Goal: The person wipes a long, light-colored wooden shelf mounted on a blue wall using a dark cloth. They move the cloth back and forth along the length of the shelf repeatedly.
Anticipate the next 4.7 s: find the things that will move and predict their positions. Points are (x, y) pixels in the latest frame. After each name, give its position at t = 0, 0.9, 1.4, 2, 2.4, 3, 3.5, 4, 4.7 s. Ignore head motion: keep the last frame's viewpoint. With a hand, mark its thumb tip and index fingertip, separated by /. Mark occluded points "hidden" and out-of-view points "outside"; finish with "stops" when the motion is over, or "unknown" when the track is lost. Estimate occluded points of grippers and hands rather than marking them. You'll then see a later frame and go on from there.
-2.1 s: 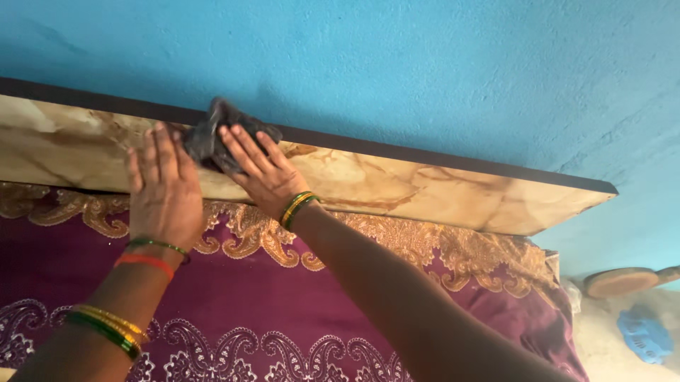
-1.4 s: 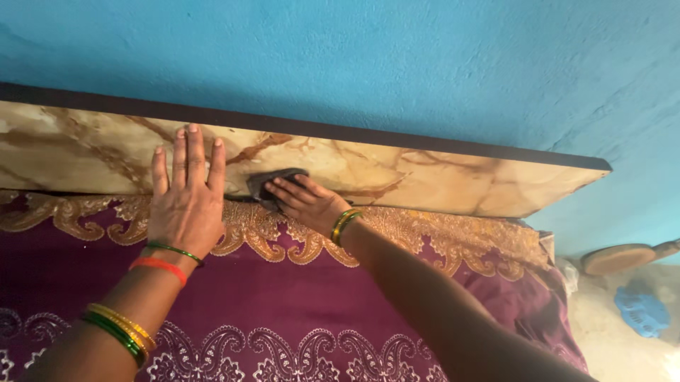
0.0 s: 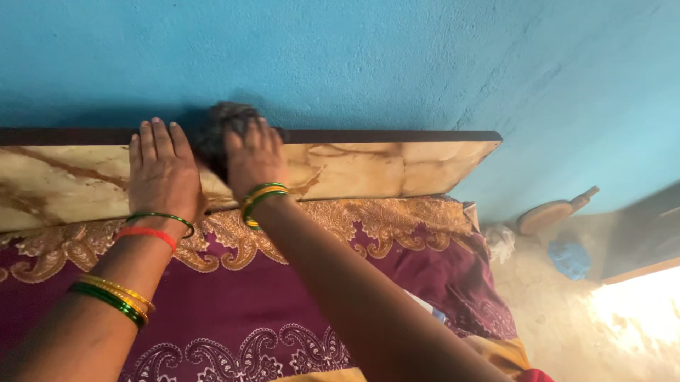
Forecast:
dark cloth: (225, 136) (252, 134) (370, 138) (336, 133) (300, 127) (416, 134) (342, 128) (435, 133) (474, 134)
left hand: (184, 169)/(172, 122) (183, 158)/(175, 122) (183, 162)/(171, 124) (179, 154)/(169, 117) (277, 179)/(269, 110) (287, 181)/(284, 115) (292, 184)/(281, 114) (314, 182)/(293, 117) (379, 173)/(389, 113)
right hand: (244, 154)/(236, 129) (266, 146)/(261, 125) (357, 155)/(377, 121) (328, 153)/(335, 122) (288, 165)/(297, 123) (412, 158)/(430, 119) (324, 150)/(322, 118) (404, 147)/(411, 123) (484, 128)/(491, 111)

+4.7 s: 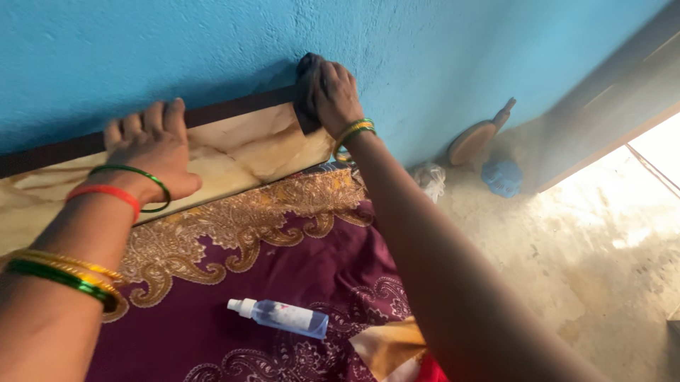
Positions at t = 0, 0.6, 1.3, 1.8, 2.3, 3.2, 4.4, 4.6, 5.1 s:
dark cloth: (310, 90) (337, 118) (275, 171) (313, 141) (271, 153) (176, 122) (223, 114) (136, 139) (145, 127)
left hand: (189, 178)/(169, 98) (183, 186)/(159, 112) (184, 172)/(176, 96) (185, 167)/(176, 92) (209, 164)/(193, 87) (149, 97)/(159, 99) outside outside outside
right hand: (317, 80)/(318, 56) (344, 109)/(338, 109) (247, 179)/(281, 175) (291, 146)/(316, 146) (261, 144)/(280, 147) (191, 112)/(181, 92) (226, 135)/(217, 90) (140, 160)/(123, 121) (140, 154)/(130, 100)

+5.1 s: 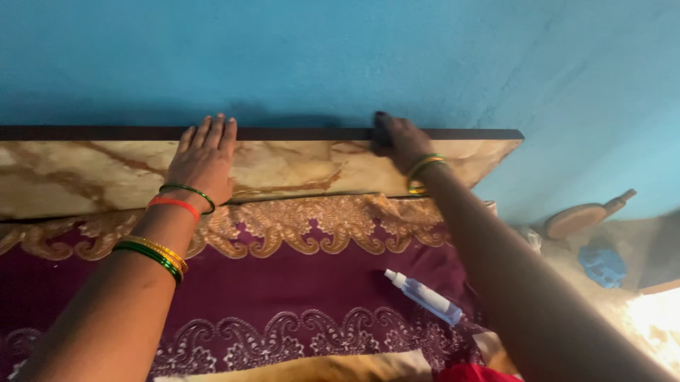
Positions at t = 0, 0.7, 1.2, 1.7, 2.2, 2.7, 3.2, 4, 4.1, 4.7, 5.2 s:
dark cloth: (382, 134) (196, 139) (68, 133) (118, 136) outside outside outside (249, 131) (294, 132) (446, 133) (237, 129)
left hand: (222, 172)/(229, 120) (120, 182)/(121, 122) (68, 179)/(31, 121) (55, 176)/(62, 129) outside outside outside (239, 155)/(221, 123) (287, 152)/(269, 124) (425, 161)/(425, 133) (202, 168)/(208, 129)
right hand: (372, 150)/(381, 115) (204, 158)/(190, 121) (103, 158)/(82, 126) (132, 154)/(114, 120) outside outside outside (259, 148)/(245, 123) (308, 150)/(293, 125) (444, 152)/(437, 123) (233, 148)/(225, 117)

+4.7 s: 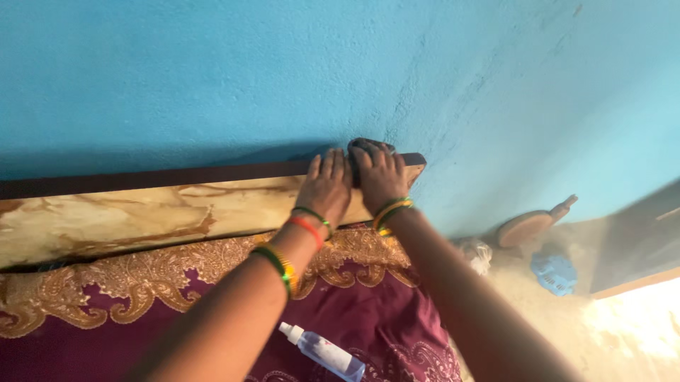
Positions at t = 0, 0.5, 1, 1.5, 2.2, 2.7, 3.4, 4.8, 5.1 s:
dark cloth: (367, 154) (90, 175) outside outside outside (219, 181) (372, 148) outside outside
left hand: (344, 187)/(342, 155) (45, 226)/(49, 178) outside outside outside (215, 216)/(194, 170) (348, 181)/(345, 150) outside outside
right hand: (366, 175)/(356, 143) (88, 197)/(71, 162) outside outside outside (237, 203)/(215, 170) (362, 172)/(361, 145) outside outside

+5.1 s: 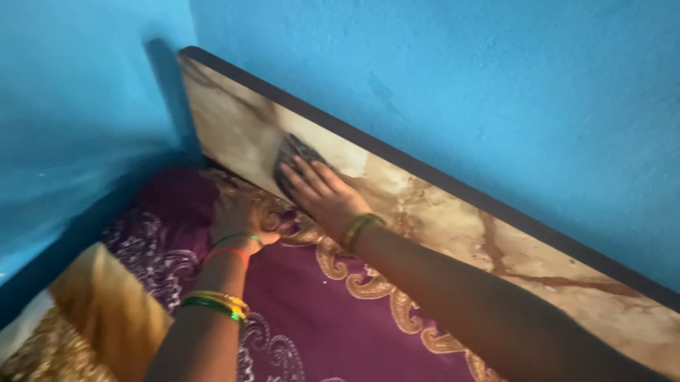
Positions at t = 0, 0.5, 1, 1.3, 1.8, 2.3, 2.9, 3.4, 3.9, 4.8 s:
dark cloth: (297, 164) (207, 138) (184, 120) (282, 198) (352, 196) (402, 230) (501, 275) outside outside outside
left hand: (273, 234)/(255, 187) (259, 242)/(212, 190) (261, 227)/(218, 186) (261, 227)/(220, 173) (323, 196)/(308, 157) (335, 221)/(335, 165) (454, 245)/(490, 202) (537, 283)/(573, 245) outside outside
right hand: (315, 211)/(285, 177) (227, 190)/(214, 167) (204, 175)/(187, 139) (306, 250)/(275, 231) (339, 235)/(329, 206) (394, 266)/(359, 233) (443, 298)/(420, 270) (660, 371)/(635, 330) outside outside

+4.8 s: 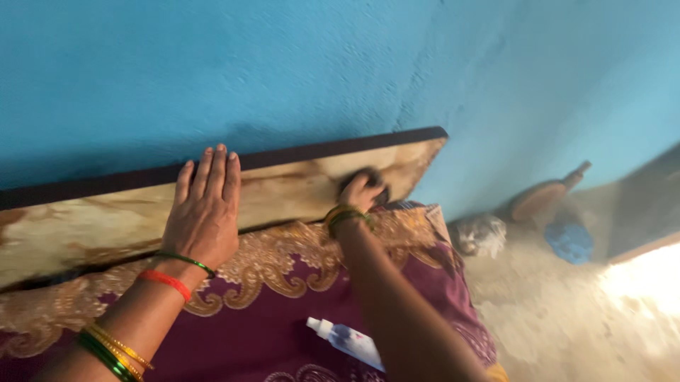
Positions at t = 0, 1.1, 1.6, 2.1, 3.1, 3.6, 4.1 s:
dark cloth: (368, 186) (296, 278) (363, 318) hidden hidden outside hidden
left hand: (226, 201)/(229, 154) (213, 253)/(216, 185) (275, 299)/(295, 241) (126, 285)/(118, 225) outside outside unknown
right hand: (364, 172)/(385, 184) (323, 230)/(306, 212) (359, 290)/(356, 252) (253, 237)/(257, 197) outside outside (114, 240)/(127, 165)

